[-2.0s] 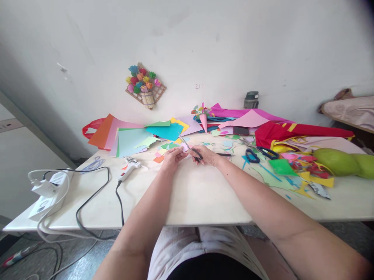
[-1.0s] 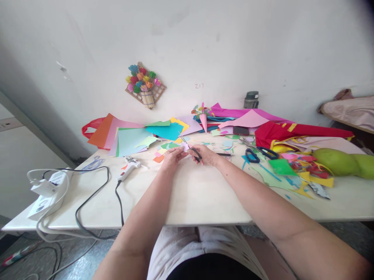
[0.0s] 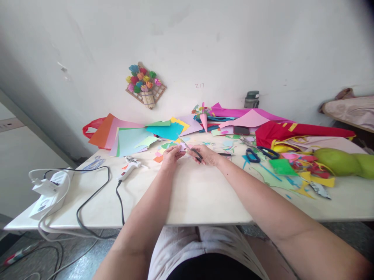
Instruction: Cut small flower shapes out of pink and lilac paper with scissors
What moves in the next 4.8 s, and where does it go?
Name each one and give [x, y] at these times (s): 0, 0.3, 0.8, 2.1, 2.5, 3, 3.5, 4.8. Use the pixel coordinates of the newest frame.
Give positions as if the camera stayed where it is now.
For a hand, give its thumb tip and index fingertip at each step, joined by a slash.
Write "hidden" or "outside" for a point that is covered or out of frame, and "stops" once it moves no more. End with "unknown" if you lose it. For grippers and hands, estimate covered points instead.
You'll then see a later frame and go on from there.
black-handled scissors: [192, 151] [191, 151] [191, 152] [195, 144] [197, 144] [196, 146] [195, 146] [193, 149]
left hand: [182, 145]/[180, 147] [182, 145]/[179, 147] [182, 145]/[179, 148] [184, 146]/[180, 150] [188, 151]/[184, 153] [189, 151]/[185, 154] [189, 150]/[185, 154] [183, 146]/[181, 149]
right hand: [186, 154]/[191, 155] [186, 153]/[192, 156] [186, 154]/[192, 157] [186, 148]/[189, 142] [189, 148]/[192, 143] [189, 149]/[192, 145] [190, 149]/[192, 144] [188, 151]/[191, 154]

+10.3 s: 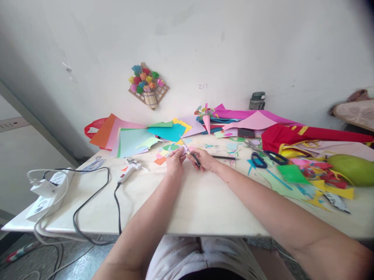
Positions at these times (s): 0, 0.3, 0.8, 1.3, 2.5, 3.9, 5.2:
black-handled scissors: [191, 153] [191, 153] [191, 154] [192, 153] [200, 147] [196, 152] [195, 153]
left hand: [184, 147]/[180, 150] [184, 147]/[179, 150] [182, 146]/[178, 148] [182, 145]/[178, 148] [191, 149]/[189, 153] [184, 148]/[183, 149] [183, 148]/[181, 148]
right hand: [183, 157]/[189, 158] [184, 157]/[189, 158] [183, 159]/[189, 159] [185, 157]/[190, 158] [194, 149]/[196, 144] [191, 155]/[197, 158] [189, 157]/[196, 159]

